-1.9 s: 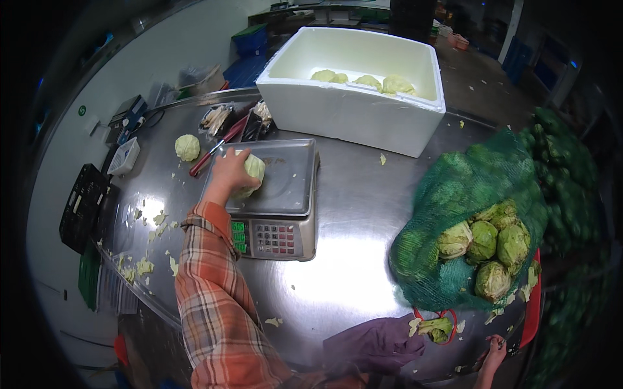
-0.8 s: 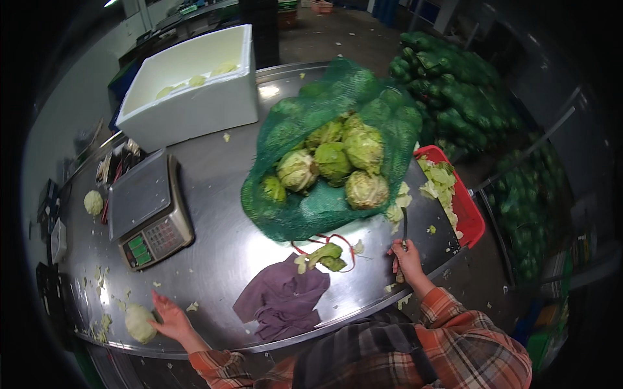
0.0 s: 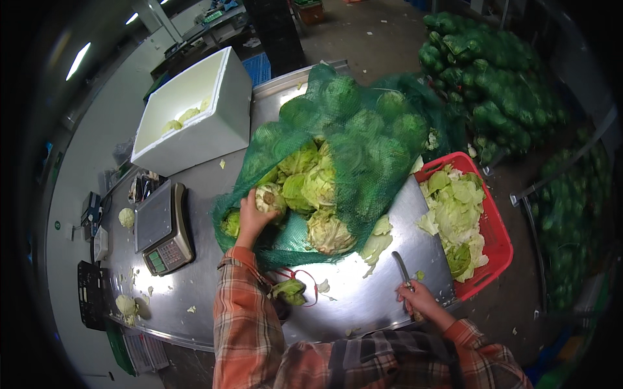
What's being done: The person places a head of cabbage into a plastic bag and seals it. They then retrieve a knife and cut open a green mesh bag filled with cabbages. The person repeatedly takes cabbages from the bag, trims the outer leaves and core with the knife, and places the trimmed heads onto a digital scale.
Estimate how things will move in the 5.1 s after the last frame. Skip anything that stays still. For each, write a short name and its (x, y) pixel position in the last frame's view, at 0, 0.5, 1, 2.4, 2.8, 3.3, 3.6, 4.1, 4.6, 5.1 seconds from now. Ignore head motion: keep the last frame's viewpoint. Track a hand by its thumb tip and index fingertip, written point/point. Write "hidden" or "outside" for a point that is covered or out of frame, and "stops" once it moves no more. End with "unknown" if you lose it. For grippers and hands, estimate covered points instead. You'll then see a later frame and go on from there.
round green cabbage head: (269, 201) (323, 291) (365, 282) (357, 302) (350, 315) (353, 306) (349, 303) (349, 301) (353, 290) (350, 304)
steel-bladed knife: (405, 277) (396, 273) hidden hidden (363, 277) hidden hidden hidden hidden (373, 259)
bunch of outer cabbage leaves: hidden hidden hidden hidden (347, 284) (341, 281) (358, 277) (357, 275) (360, 260) (357, 275)
left hand: (276, 213)/(253, 187) (309, 278)/(316, 263) (371, 293)/(343, 259) (355, 312)/(338, 290) (349, 327)/(330, 296) (356, 312)/(328, 291) (353, 313)/(328, 297) (356, 310)/(326, 294) (363, 292)/(329, 285) (351, 314)/(330, 292)
right hand: (400, 289)/(400, 291) (392, 296)/(390, 291) (391, 295)/(395, 291) (368, 285)/(369, 273) (358, 282)/(363, 271) (370, 306)/(370, 283) (372, 298)/(376, 278) (370, 296)/(373, 279) (371, 273)/(372, 270) (370, 270)/(378, 261)

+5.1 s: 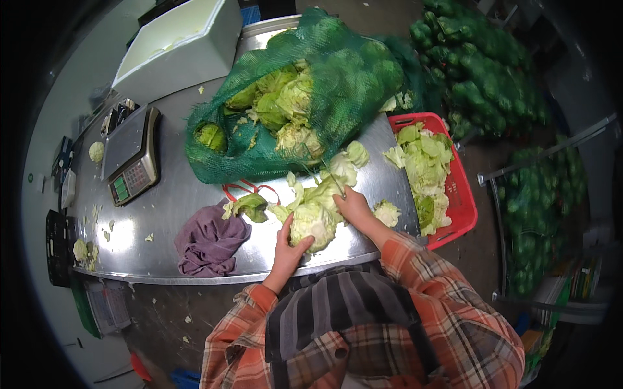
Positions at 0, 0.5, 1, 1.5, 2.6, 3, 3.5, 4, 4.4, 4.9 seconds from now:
round green cabbage head: (312, 225) (314, 222) (308, 224) (302, 238) (343, 214) (344, 220) (322, 214) (325, 213) (311, 222) (299, 214)
steel-bladed knife: (338, 187) (325, 189) (312, 191) (326, 191) hidden hidden hidden (336, 195) (343, 190) (344, 179)
bunch of outer cabbage leaves: (321, 193) (341, 191) (341, 191) (329, 210) (358, 187) (355, 186) (365, 196) (365, 196) (351, 199) (420, 157)
left hand: (312, 238)/(292, 214) (311, 238)/(295, 211) (313, 248)/(292, 212) (296, 253)/(284, 222) (343, 234)/(317, 199) (340, 244)/(322, 207) (331, 229)/(301, 211) (335, 230)/(304, 209) (314, 232)/(293, 206) (269, 208)/(305, 202)
right hand: (335, 196)/(342, 191) (328, 216)/(329, 202) (305, 224)/(321, 205) (325, 209)/(334, 209) (353, 220)/(356, 201) (352, 198)/(359, 196) (354, 198)/(363, 181) (337, 211)/(341, 203) (337, 208)/(343, 205) (346, 202)/(345, 185)

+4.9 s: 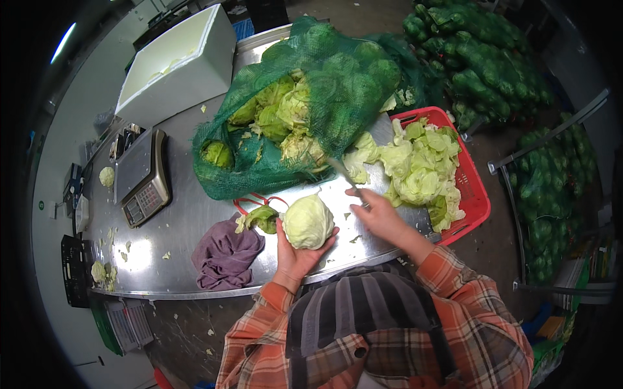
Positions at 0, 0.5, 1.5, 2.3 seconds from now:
round green cabbage head: (308, 223) (313, 235) (201, 249) (145, 267)
steel-bladed knife: (351, 184) (340, 196) (436, 165) (398, 195)
left hand: (280, 218)/(315, 209) (283, 219)/(315, 214) (192, 259)/(203, 239) (219, 189)/(224, 184)
right hand: (355, 206)/(353, 189) (332, 212)/(330, 210) (422, 166)/(421, 172) (389, 203)/(390, 208)

